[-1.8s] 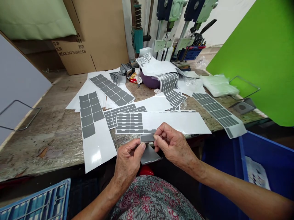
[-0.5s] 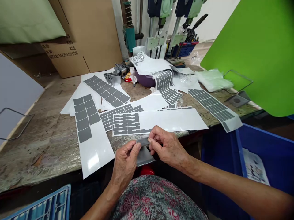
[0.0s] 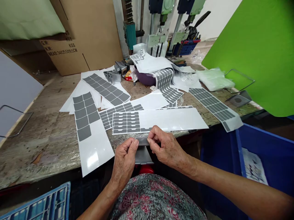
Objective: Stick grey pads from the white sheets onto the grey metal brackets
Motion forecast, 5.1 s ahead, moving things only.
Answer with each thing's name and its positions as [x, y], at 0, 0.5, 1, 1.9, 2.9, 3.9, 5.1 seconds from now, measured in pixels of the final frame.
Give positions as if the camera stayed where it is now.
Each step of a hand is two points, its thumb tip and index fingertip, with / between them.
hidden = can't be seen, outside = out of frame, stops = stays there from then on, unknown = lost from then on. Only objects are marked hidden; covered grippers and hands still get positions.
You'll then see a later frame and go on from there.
grey metal bracket: [143, 153] [141, 155] [140, 155] [139, 162] [130, 152] [94, 157] [73, 109]
narrow grey strip pad: [142, 141] [140, 142] [139, 143] [141, 150] hidden hidden hidden
left hand: [137, 139]/[136, 152] [143, 143]/[140, 148] [141, 142]/[139, 146] [141, 144]/[134, 155] [123, 137]/[131, 139] [84, 162]/[91, 157] [72, 110]/[72, 114]
right hand: [150, 139]/[151, 142] [148, 141]/[149, 144] [147, 143]/[147, 146] [144, 151]/[150, 158] [132, 156]/[130, 153] [93, 155]/[99, 153] [90, 128]/[89, 126]

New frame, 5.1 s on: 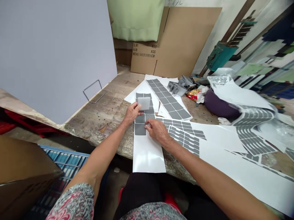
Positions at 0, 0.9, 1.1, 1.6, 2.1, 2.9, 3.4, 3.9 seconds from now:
grey metal bracket: [144, 103] [145, 108] [145, 108] [145, 108] [145, 108] [145, 108] [145, 108] [169, 118]
square grey pad: [140, 129] [140, 129] [140, 129] [140, 129] [140, 129] [140, 131] [139, 129] [209, 205]
left hand: [144, 104]/[140, 107] [143, 109]/[139, 112] [142, 109]/[139, 112] [142, 109]/[139, 112] [142, 109]/[138, 112] [142, 109]/[139, 112] [142, 109]/[139, 112] [169, 120]/[170, 122]
right hand: [146, 126]/[145, 124] [146, 126]/[144, 125] [146, 126]/[145, 125] [146, 126]/[144, 126] [144, 124]/[143, 119] [145, 125]/[142, 124] [145, 125]/[142, 130] [224, 184]/[239, 197]

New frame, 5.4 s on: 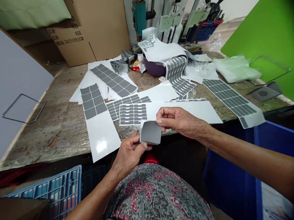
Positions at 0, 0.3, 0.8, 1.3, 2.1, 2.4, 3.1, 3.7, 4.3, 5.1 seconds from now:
grey metal bracket: [150, 134] [149, 134] [149, 134] [149, 134] [148, 133] [147, 133] [146, 133] [146, 132] [144, 133] [145, 141]
square grey pad: [151, 132] [151, 132] [150, 133] [150, 132] [148, 131] [148, 132] [147, 131] [147, 131] [144, 133] [144, 141]
left hand: [148, 143]/[155, 142] [148, 144]/[154, 144] [147, 143]/[153, 143] [146, 142]/[152, 142] [146, 141]/[152, 141] [146, 141]/[151, 141] [146, 142]/[150, 143] [145, 142]/[151, 140] [143, 141]/[149, 143] [134, 135]/[138, 139]
right hand: [156, 123]/[161, 123] [156, 123]/[161, 123] [156, 123]/[160, 124] [154, 123]/[159, 123] [153, 124]/[159, 124] [153, 123]/[157, 123] [151, 122]/[156, 123] [151, 122]/[156, 125] [153, 122]/[154, 116] [152, 135]/[157, 144]

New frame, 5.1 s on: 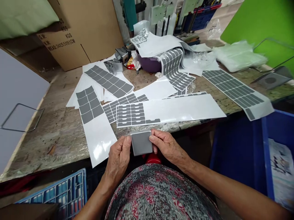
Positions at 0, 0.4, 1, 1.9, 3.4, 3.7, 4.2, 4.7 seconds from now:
grey metal bracket: [142, 143] [148, 153] [141, 146] [147, 154] [146, 153] [138, 150] [80, 137] [36, 127]
square grey pad: [142, 143] [148, 153] [141, 146] [147, 154] [146, 153] [138, 155] [80, 139] [36, 127]
left hand: [130, 137]/[136, 141] [138, 148]/[142, 144] [139, 151]/[136, 139] [142, 147]/[147, 157] [145, 154]/[144, 152] [132, 156]/[135, 155] [38, 134]/[45, 133] [94, 111]/[98, 108]
right hand: [149, 137]/[155, 146] [148, 142]/[155, 150] [143, 149]/[142, 131] [155, 136]/[147, 141] [152, 142]/[149, 141] [159, 138]/[150, 141] [135, 155]/[133, 161] [152, 149]/[149, 155]

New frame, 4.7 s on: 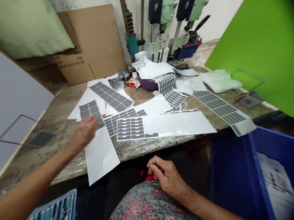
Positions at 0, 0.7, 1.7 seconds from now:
left hand: [97, 124]/[101, 121] [148, 130]/[154, 126] [148, 130]/[153, 125]
right hand: [152, 163]/[149, 169] [159, 135]/[157, 134] [161, 134]/[157, 134]

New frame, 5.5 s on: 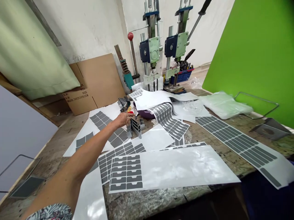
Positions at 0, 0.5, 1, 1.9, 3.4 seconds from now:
notched grey pad: hidden hidden hidden [165, 183] [223, 211]
grey metal bracket with round hole: hidden hidden [146, 146] outside outside
left hand: [134, 119]/[133, 117] [134, 132]/[138, 131] [135, 145]/[138, 148] outside outside

